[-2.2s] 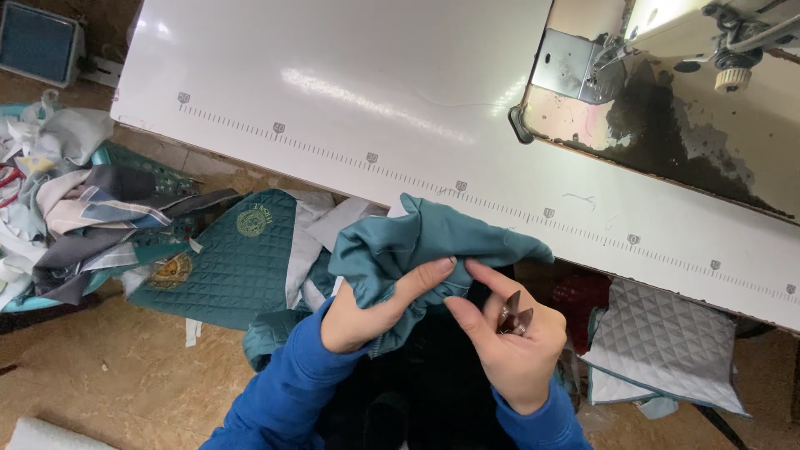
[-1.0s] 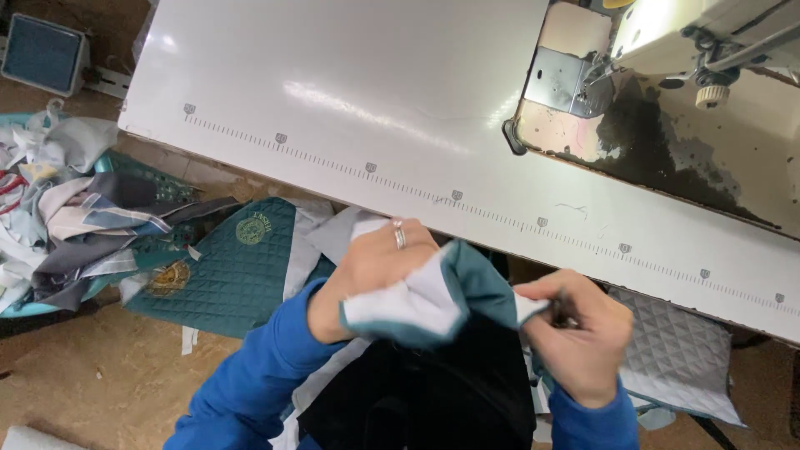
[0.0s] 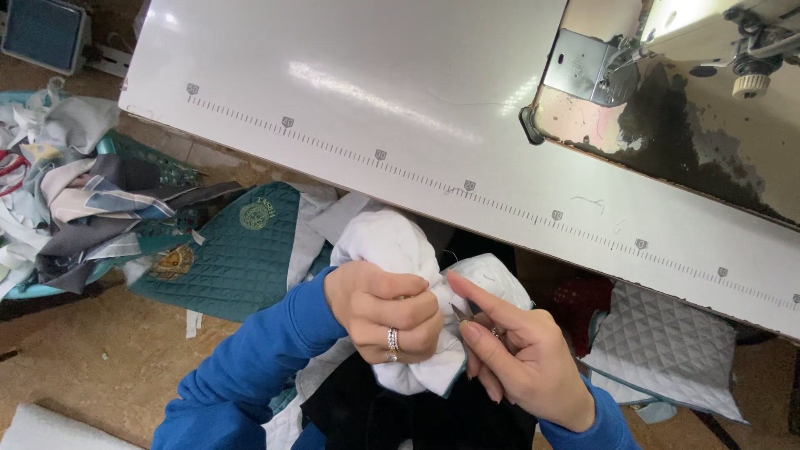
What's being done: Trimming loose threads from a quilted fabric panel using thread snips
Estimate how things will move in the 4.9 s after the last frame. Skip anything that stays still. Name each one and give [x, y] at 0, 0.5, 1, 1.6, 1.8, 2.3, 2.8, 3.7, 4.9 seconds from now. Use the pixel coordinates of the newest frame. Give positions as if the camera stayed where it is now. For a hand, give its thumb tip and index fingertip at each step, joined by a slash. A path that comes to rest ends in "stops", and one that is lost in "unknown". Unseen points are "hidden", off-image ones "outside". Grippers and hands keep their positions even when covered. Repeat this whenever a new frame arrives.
teal quilted fabric panel with white backing: [410, 256] [415, 256] [414, 246] [411, 227] [413, 233] [409, 234] [415, 238] [423, 239] [416, 274]
metal thread snips: [485, 328] [528, 319] [511, 301] [507, 297] [485, 292] [472, 293] [511, 300] [575, 338] [482, 337]
left hand: [436, 340]/[434, 326] [447, 327]/[444, 313] [443, 313]/[425, 315] [438, 239]/[451, 214] [437, 251]/[454, 227] [437, 248]/[452, 222] [443, 252]/[458, 229] [468, 268]/[488, 236] [431, 349]/[443, 345]
right hand: [468, 328]/[450, 278] [465, 305]/[468, 299] [480, 311]/[476, 318] [507, 303]/[496, 267] [474, 295]/[463, 261] [465, 294]/[466, 247] [462, 282]/[473, 271] [508, 317]/[541, 308] [466, 351]/[442, 277]

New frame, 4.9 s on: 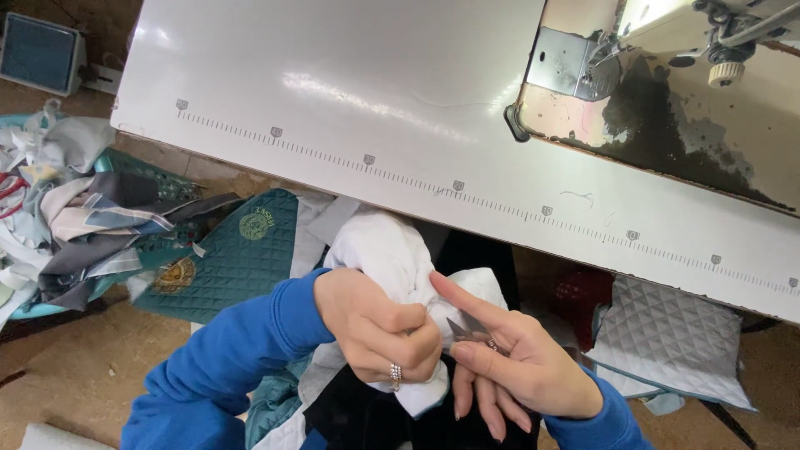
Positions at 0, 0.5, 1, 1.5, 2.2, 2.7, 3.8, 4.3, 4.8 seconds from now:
teal quilted fabric panel with white backing: [406, 275] [404, 279] [405, 276] [421, 269] [401, 249] [399, 251] [373, 274] [300, 269] [141, 260]
metal thread snips: [475, 335] [496, 326] [512, 330] [508, 394] [471, 317] [500, 319] [492, 316] [459, 329] [379, 317]
left hand: [423, 349]/[436, 344] [424, 356]/[435, 348] [434, 350]/[425, 345] [413, 256]/[430, 228] [425, 253]/[418, 235] [427, 257]/[424, 242] [421, 272]/[412, 255] [260, 247]/[246, 219] unknown
right hand: [459, 349]/[434, 277] [448, 336]/[441, 303] [476, 328]/[478, 339] [465, 394]/[464, 402] [458, 317]/[461, 266] [445, 308]/[463, 273] [467, 307]/[465, 294] [412, 324]/[427, 325] [328, 314]/[339, 310]

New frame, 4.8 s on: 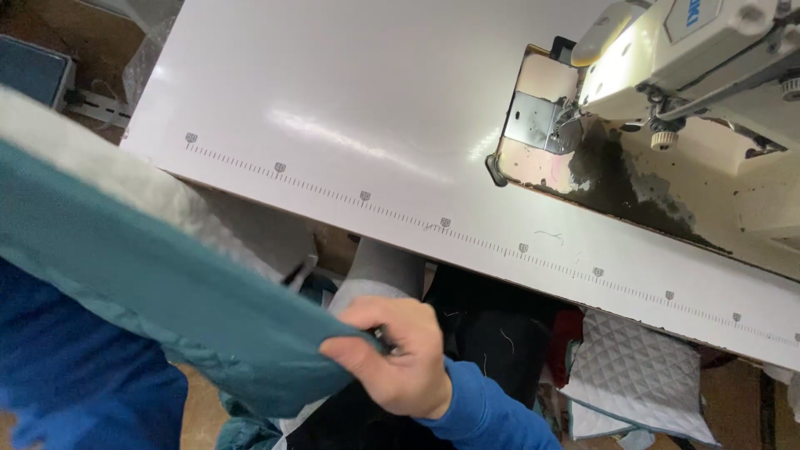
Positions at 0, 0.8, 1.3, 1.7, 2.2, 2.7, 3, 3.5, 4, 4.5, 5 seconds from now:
teal quilted fabric panel with white backing: [169, 281] [314, 150] [403, 91] [394, 116] [370, 121] [374, 126] [378, 126] [373, 130] [364, 128] [367, 120] [373, 105]
metal thread snips: [384, 340] [478, 248] [539, 236] [549, 276] [529, 216] [530, 216] [512, 247] [536, 240] [547, 251] [588, 261] [500, 217]
right hand: [337, 336]/[346, 333] [468, 235]/[465, 214] [534, 242]/[538, 201] [530, 269]/[542, 239] [529, 223]/[525, 216] [511, 230]/[515, 211] [511, 215]/[506, 207] [514, 229]/[513, 230] [535, 254]/[524, 244] [537, 256]/[568, 261] [493, 221]/[505, 191]

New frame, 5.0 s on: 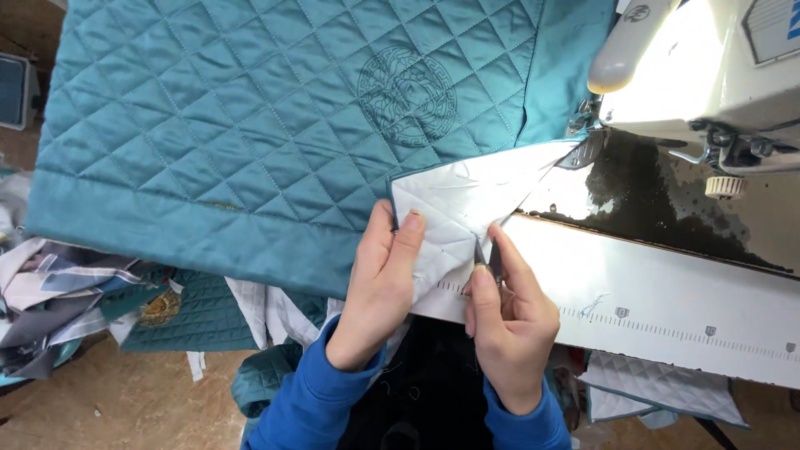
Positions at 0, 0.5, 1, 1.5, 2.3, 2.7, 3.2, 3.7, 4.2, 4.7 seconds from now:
metal thread snips: [489, 265] [484, 261] [481, 259] [500, 262] [524, 259] [534, 272] [513, 282] [497, 278] [510, 287] [552, 266]
left hand: [413, 216]/[419, 225] [413, 215]/[424, 216] [412, 215]/[427, 206] [413, 220]/[425, 207] [414, 220]/[427, 209] [428, 241]/[430, 240] [413, 222]/[416, 230] [411, 220]/[419, 223] [429, 235]/[422, 242] [441, 250]/[436, 249]
right hand: [480, 272]/[495, 229] [476, 271]/[493, 226] [473, 264]/[494, 227] [480, 271]/[507, 228] [492, 253]/[492, 268] [492, 287]/[480, 291] [499, 290]/[504, 239] [472, 272]/[495, 229] [507, 262]/[496, 263] [522, 273]/[511, 278]

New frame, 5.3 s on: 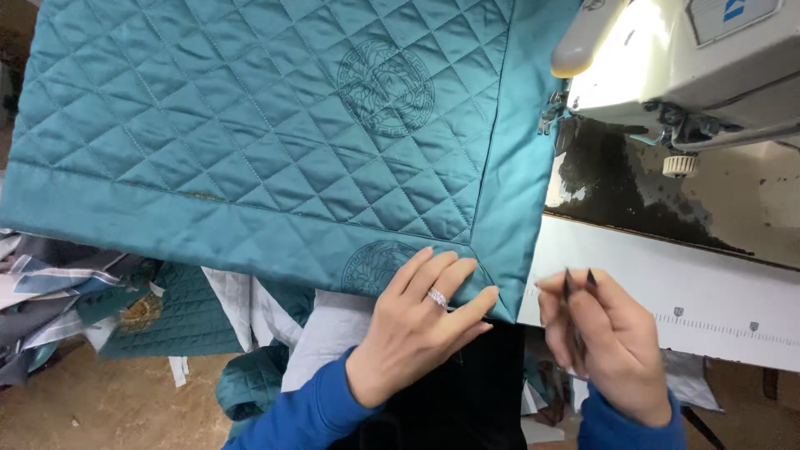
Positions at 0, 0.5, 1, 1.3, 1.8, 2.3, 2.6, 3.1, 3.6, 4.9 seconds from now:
metal thread snips: [579, 297] [510, 259] [505, 260] [503, 260] [519, 265] [531, 282] [532, 286] [572, 359] [589, 308] [506, 303]
left hand: [490, 319]/[488, 291] [477, 301]/[494, 290] [468, 298]/[493, 289] [467, 298]/[494, 289] [463, 298]/[491, 295] [463, 302]/[473, 295] [475, 309]/[461, 291] [491, 313]/[473, 279] [472, 266]/[463, 272] [436, 258]/[414, 288]
right hand: [572, 293]/[548, 299] [503, 268]/[505, 261] [500, 267]/[507, 263] [499, 267]/[510, 262] [484, 272]/[481, 248] [495, 285]/[504, 285] [501, 302]/[517, 311] [533, 371]/[551, 373] [548, 310]/[539, 286] [469, 267]/[483, 249]

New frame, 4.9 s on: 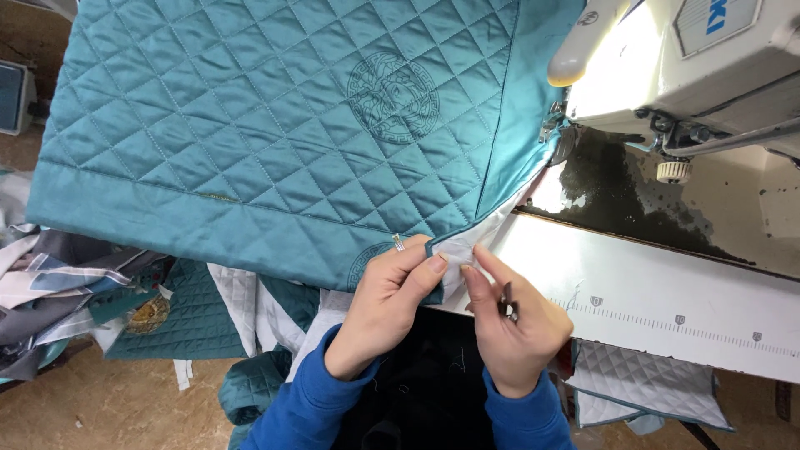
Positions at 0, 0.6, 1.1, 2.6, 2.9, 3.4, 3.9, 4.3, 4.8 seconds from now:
metal thread snips: [508, 304] [537, 317] [519, 381] [560, 305] [526, 263] [497, 317] [549, 257] [504, 251] [486, 252]
left hand: [439, 258]/[418, 287] [467, 288]/[473, 285] [489, 319]/[496, 304] [490, 290]/[463, 226] [489, 291]/[442, 280] [480, 296]/[457, 241] [464, 270]/[480, 259] [462, 281]/[454, 277] [459, 279]/[463, 279]
right hand: [471, 269]/[485, 251] [509, 304]/[506, 314] [508, 385]/[498, 395] [525, 317]/[515, 290] [500, 274]/[491, 265] [480, 309]/[481, 310] [528, 259]/[502, 249] [500, 256]/[507, 231] [484, 256]/[489, 251]

